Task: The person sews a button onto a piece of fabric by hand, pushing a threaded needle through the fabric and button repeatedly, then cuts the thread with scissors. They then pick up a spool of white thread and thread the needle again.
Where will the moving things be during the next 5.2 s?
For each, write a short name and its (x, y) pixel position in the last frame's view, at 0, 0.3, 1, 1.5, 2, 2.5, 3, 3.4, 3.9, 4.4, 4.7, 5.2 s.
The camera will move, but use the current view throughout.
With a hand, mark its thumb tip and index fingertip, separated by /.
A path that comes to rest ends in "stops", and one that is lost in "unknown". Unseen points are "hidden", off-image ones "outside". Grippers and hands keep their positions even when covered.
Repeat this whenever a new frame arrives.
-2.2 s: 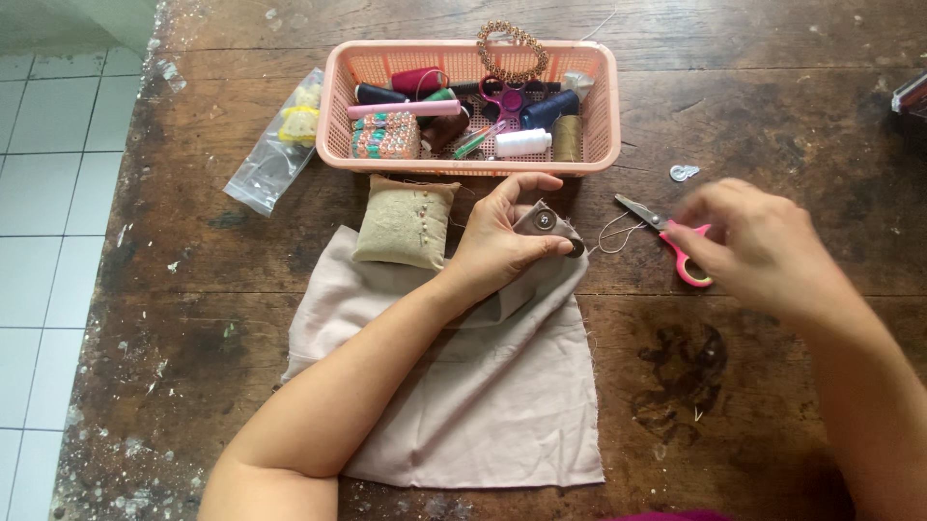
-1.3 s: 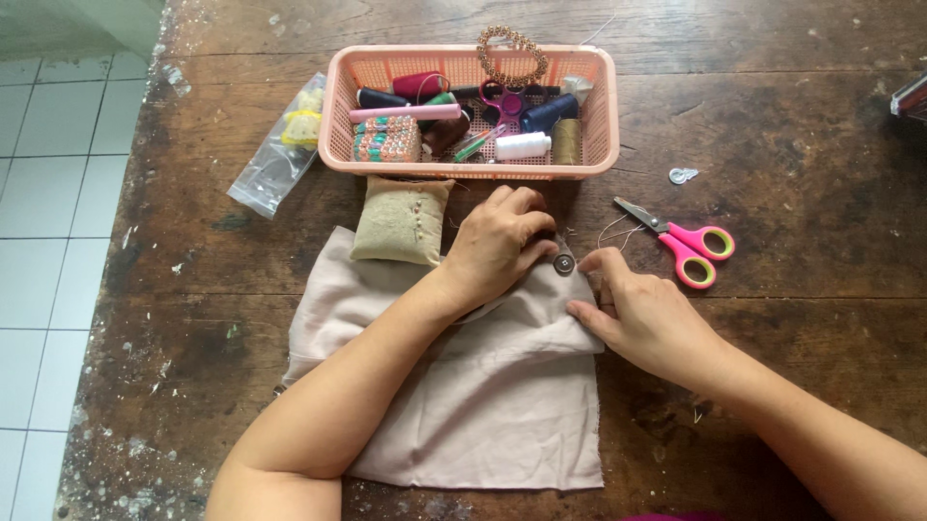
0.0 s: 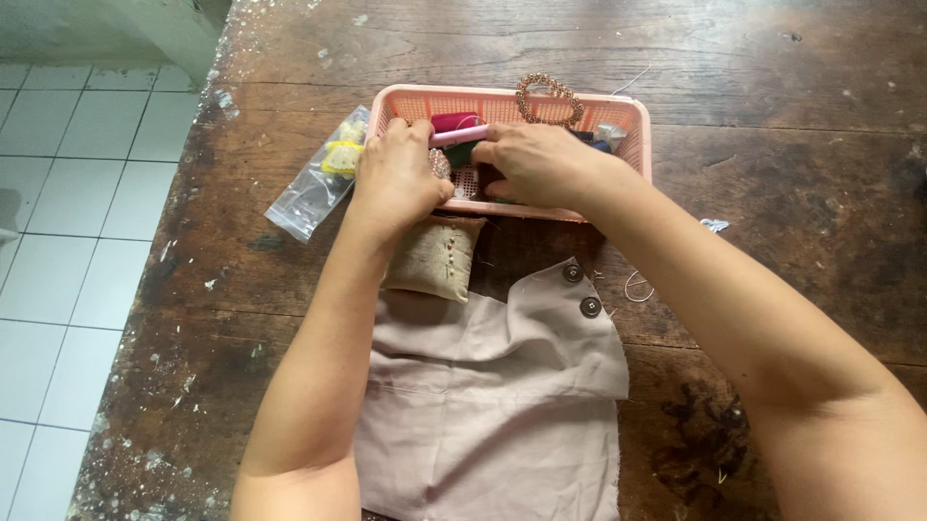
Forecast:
pink and teal beaded box: (437, 165) (431, 154) (394, 119) (380, 115) (377, 115) (383, 120) (385, 121) (410, 132) (417, 139) (436, 156) (433, 165) (426, 183)
pink pen: (456, 136) (470, 140) (437, 184) (437, 184) (437, 184) (422, 189) (434, 141) (451, 148) (459, 135) (463, 144) (472, 148) (498, 158)
green thread spool: (459, 153) (471, 158) (501, 174) (516, 181) stops
brown thread spool: hidden (517, 167) (540, 176) (555, 182) stops
dark navy thread spool: (426, 156) (426, 156) (426, 156) (426, 156) (455, 126) hidden hidden hidden hidden hidden (470, 133) (470, 133)
left hand: (446, 187)/(426, 134) (436, 166)/(426, 135) (398, 113)/(398, 91) (385, 108)/(388, 87) (381, 110)/(384, 88) (385, 115)/(387, 91) (388, 120)/(391, 95) (417, 134)/(415, 112) (428, 141)/(418, 117) (446, 176)/(445, 129) (445, 154)/(447, 135) (510, 171)/(485, 148)
right hand: (498, 194)/(483, 165) (527, 188)/(506, 153) (476, 197)/(459, 136) (485, 175)/(466, 144) (492, 113)/(468, 95) (443, 198)/(417, 176) (456, 161)/(447, 141) (458, 174)/(440, 143) (483, 144)/(453, 102) (497, 157)/(470, 124) (508, 179)/(489, 127) (600, 297)/(594, 288)

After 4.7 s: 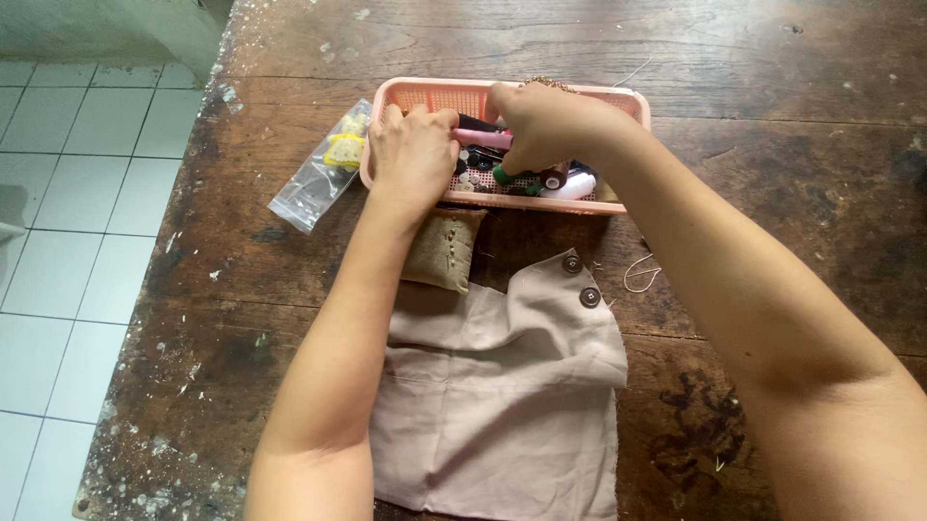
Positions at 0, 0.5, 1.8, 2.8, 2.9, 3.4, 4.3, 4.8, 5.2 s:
pink-handled scissors: hidden (747, 325) (747, 325) (747, 325) (747, 325) (747, 325) (732, 286) stops
pink pen: (479, 139) (505, 148) (483, 143) stops
black button: hidden (594, 291) (592, 323) (596, 341) stops
short piece of white thread: (640, 274) (640, 274) (640, 274) (640, 274) (640, 274) (640, 274) (662, 266) (655, 258) (689, 263)
left hand: (452, 146)/(454, 127) (517, 162)/(492, 139) (529, 290)/(549, 261) (569, 348)/(573, 290) (567, 348)/(574, 289) (578, 322)/(586, 278) (651, 276)/(641, 269) (652, 252)/(652, 252) (657, 293)/(666, 247)
right hand: (514, 170)/(497, 118) (604, 286)/(598, 278) (611, 405)/(591, 376) (596, 358)/(602, 334) (595, 357)/(601, 332) (662, 300)/(673, 278) (692, 284)/(704, 251) (660, 267)/(650, 260) (717, 248)/(705, 242)

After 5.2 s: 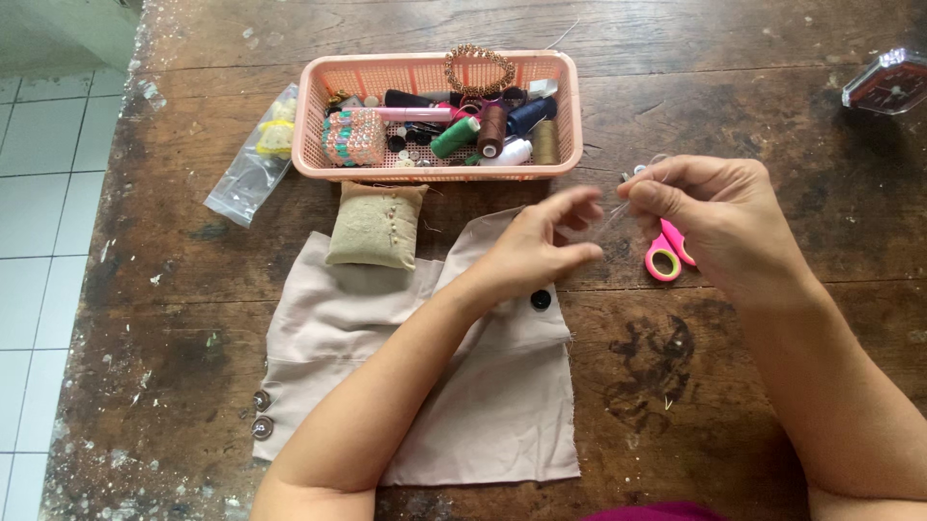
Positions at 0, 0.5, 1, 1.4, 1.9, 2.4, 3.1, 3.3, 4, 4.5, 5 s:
silver needle threader: (647, 171) (647, 171) (647, 171) (647, 171) (647, 171) (647, 171) (647, 171) (647, 171) (617, 196) (597, 213) (580, 215)
short piece of white thread: (620, 211) (614, 199) (590, 184) (593, 211) (570, 231) (629, 200) (621, 291) stops
sewing needle: (584, 211) (576, 217) (538, 194) (532, 204) (566, 226) (527, 216) (550, 184) (511, 146) (491, 134) (573, 194) (577, 215)
left hand: (596, 245)/(601, 200) (570, 225)/(573, 220) (529, 205)/(531, 197) (526, 208)/(524, 203) (565, 229)/(561, 227) (517, 214)/(519, 216) (542, 189)/(543, 179) (509, 152)/(507, 143) (484, 137)/(482, 129) (566, 196)/(566, 193) (569, 222)/(570, 210)
right hand: (641, 192)/(630, 188) (667, 165)/(661, 166) (665, 176)/(663, 179) (670, 188)/(672, 181) (577, 233)/(579, 223) (729, 171)/(733, 182) (656, 228)/(638, 221) (666, 175)/(653, 157) (645, 176)/(655, 167) (616, 199)/(609, 193) (594, 216)/(593, 210)

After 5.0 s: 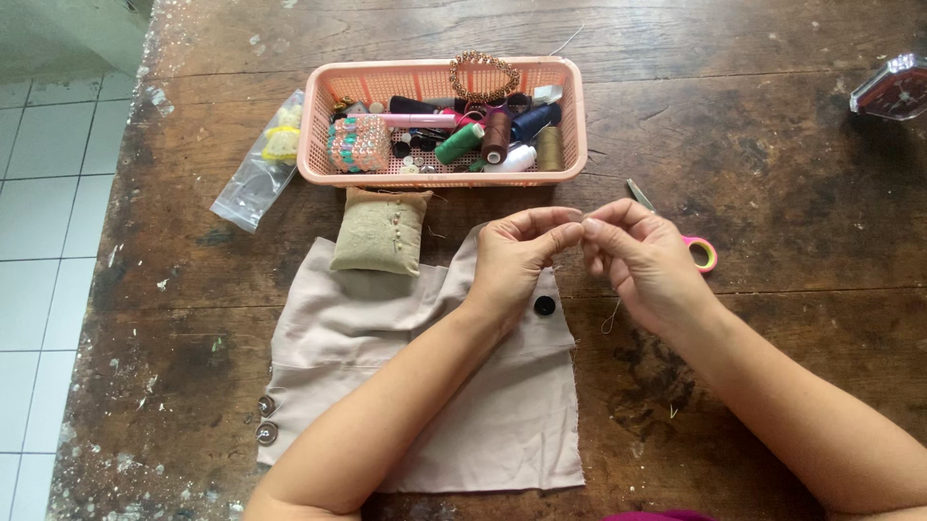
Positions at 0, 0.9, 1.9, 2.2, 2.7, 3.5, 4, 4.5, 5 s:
white thread spool: (516, 159) (516, 147) (569, 201) stops
silver needle threader: (584, 221) (536, 198) (564, 221) (571, 225) (581, 232) (575, 244) (572, 252) (573, 247) (573, 237)
sewing needle: (581, 221) (532, 189) (560, 213) (584, 231) (579, 233) (580, 230) (575, 230) (574, 229) (569, 225)
left hand: (573, 229)/(574, 217) (527, 194)/(528, 187) (553, 218)/(557, 212) (576, 236)/(578, 234) (574, 238)/(576, 232) (571, 237)/(574, 233) (566, 233)/(566, 231) stops
right hand: (598, 223)/(597, 217) (524, 166)/(535, 140) (592, 209)/(604, 184) (592, 241)/(585, 224) (591, 242)/(580, 224) (590, 241)/(588, 230) (583, 245)/(581, 232) (585, 246)/(585, 230) (605, 217)/(602, 203)

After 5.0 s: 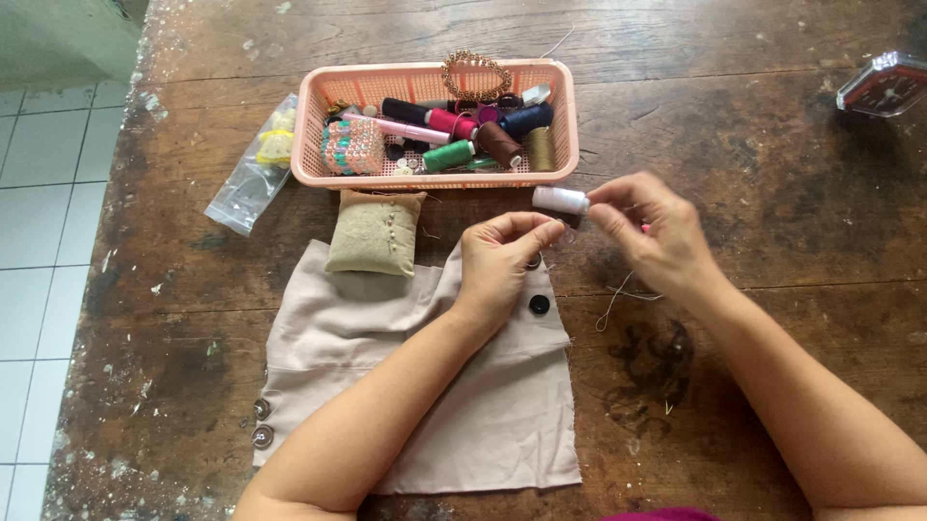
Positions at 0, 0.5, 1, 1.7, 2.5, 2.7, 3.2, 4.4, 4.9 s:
sewing needle: (562, 224) (568, 228) (575, 240) (574, 224) (575, 227) stops
left hand: (555, 227)/(558, 224) (562, 233)/(565, 230) (571, 245)/(575, 242) (569, 228)/(572, 227) (569, 231)/(572, 229) stops
right hand: (598, 216)/(595, 203) (589, 233)/(580, 222) (585, 236)/(582, 230) (592, 225)/(591, 226) (588, 232)/(588, 233) stops

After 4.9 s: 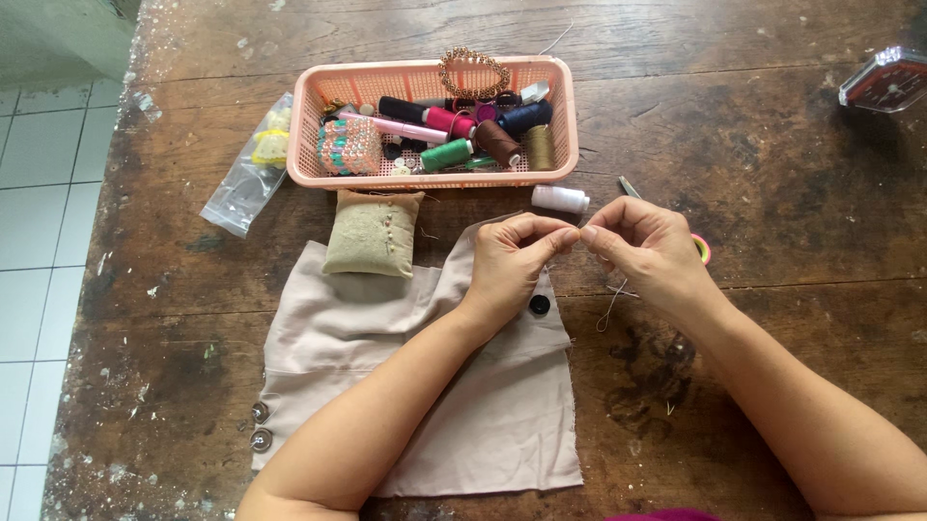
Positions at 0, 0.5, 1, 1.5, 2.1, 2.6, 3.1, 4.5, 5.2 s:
white thread spool: (559, 198) (559, 198) (559, 198) (559, 198) (556, 203) (543, 199) (550, 217) stops
silver needle threader: hidden hidden hidden (571, 229) (551, 211) (542, 205) (544, 208) (556, 228) (559, 229)
sewing needle: (577, 230) (579, 235) (573, 227) (561, 218) (538, 200) (530, 195) (532, 198) (546, 214) (550, 217)
left hand: (571, 235)/(575, 232) (571, 239)/(572, 233) (567, 232)/(571, 226) (554, 224)/(557, 219) (534, 206)/(536, 204) (525, 200)/(527, 197) (527, 202)/(529, 199) (540, 214)/(544, 214) (547, 218)/(550, 224)
right hand: (588, 235)/(587, 236) (590, 234)/(589, 235) (588, 229)/(585, 220) (613, 202)/(611, 188) (567, 219)/(565, 189) (563, 206)/(564, 202) (573, 190)/(573, 192) (585, 195)/(586, 197) (568, 213)/(572, 207)

